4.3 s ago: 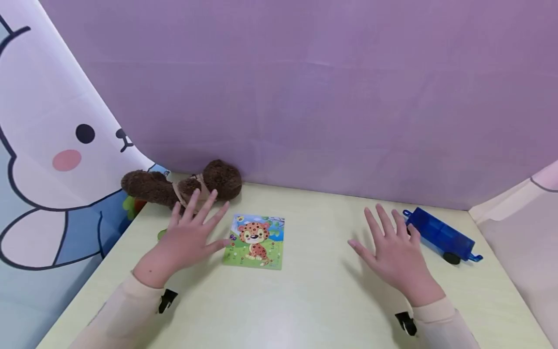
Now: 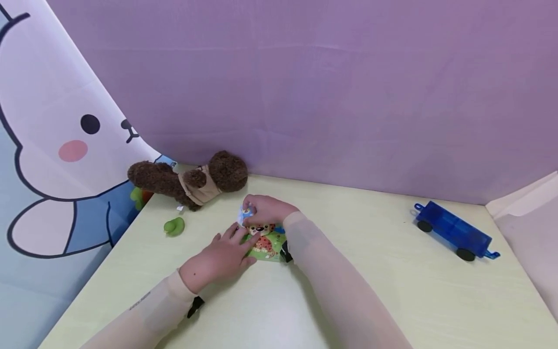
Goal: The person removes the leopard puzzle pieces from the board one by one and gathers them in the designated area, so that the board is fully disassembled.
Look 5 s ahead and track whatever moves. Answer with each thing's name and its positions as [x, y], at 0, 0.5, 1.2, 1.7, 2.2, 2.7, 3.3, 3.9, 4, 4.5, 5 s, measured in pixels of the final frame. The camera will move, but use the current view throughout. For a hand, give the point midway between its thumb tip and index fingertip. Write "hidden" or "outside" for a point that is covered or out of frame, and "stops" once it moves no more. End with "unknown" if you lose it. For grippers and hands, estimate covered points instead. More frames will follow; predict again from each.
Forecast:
sky-blue puzzle piece with leopard ear: [247, 215] [245, 215] [245, 215] [246, 215] [247, 214] [248, 213] [253, 210] [300, 209] [306, 212] [314, 220] [314, 220]
right hand: [241, 218] [241, 216] [241, 215] [242, 214] [243, 212] [244, 208] [251, 202] [296, 203] [302, 205] [311, 214] [308, 214]

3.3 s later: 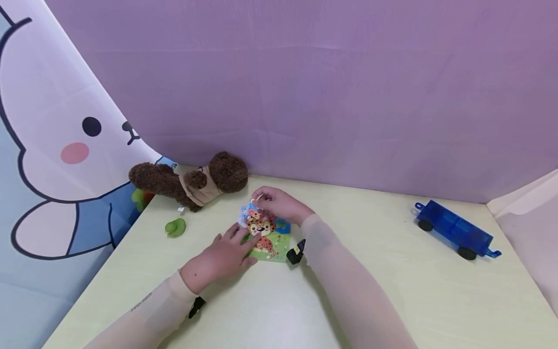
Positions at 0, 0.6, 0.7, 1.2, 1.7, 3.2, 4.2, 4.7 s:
sky-blue puzzle piece with leopard ear: [254, 210] [300, 209] [306, 212] [315, 220] [314, 219] [315, 224] hidden hidden
right hand: [251, 203] [297, 203] [302, 205] [311, 214] [309, 214] [279, 204] [257, 216] [257, 218]

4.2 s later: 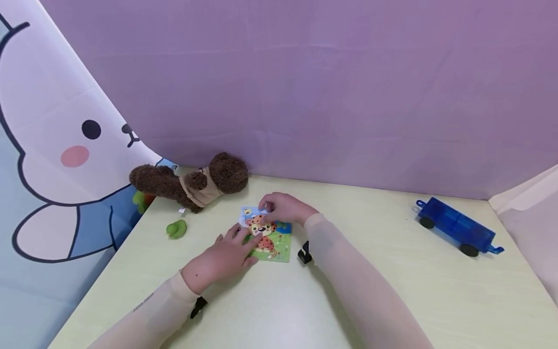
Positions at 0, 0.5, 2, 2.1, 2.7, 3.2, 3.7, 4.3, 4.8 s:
right hand: [258, 217] [258, 218] [255, 220] [255, 220] [254, 216] [255, 214] [258, 212] [260, 208] [260, 204]

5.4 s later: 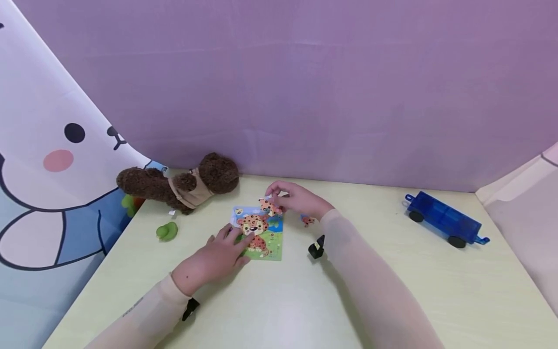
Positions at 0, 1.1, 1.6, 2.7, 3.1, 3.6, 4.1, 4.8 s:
orange spotted leopard head puzzle piece: [270, 206] [325, 214] [329, 218] [329, 217] [329, 220] [329, 220] [329, 220] hidden
right hand: [266, 198] [323, 207] [327, 213] [322, 213] [322, 212] [314, 204] [289, 202] [266, 218]

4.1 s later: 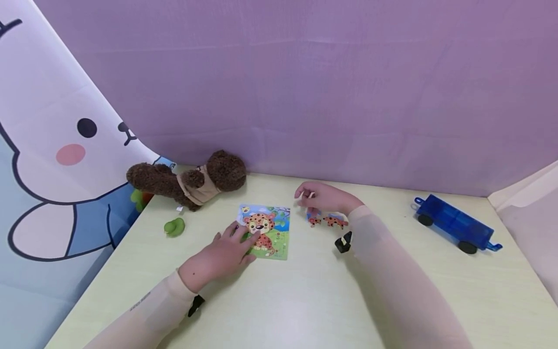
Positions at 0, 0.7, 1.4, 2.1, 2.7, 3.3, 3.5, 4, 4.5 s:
right hand: [296, 202] [273, 217] stops

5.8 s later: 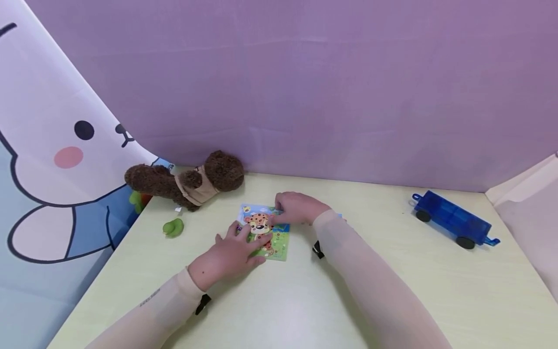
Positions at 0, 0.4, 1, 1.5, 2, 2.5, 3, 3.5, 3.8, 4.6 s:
blue and green scenery puzzle piece: [281, 219] [281, 219] [281, 217] [294, 213] [331, 209] [359, 222] [359, 224] [358, 224] [358, 224] hidden
right hand: [271, 219] [278, 223] [275, 217] [292, 209] [327, 204] [357, 214] [354, 218] [354, 217] [353, 216] [292, 211]

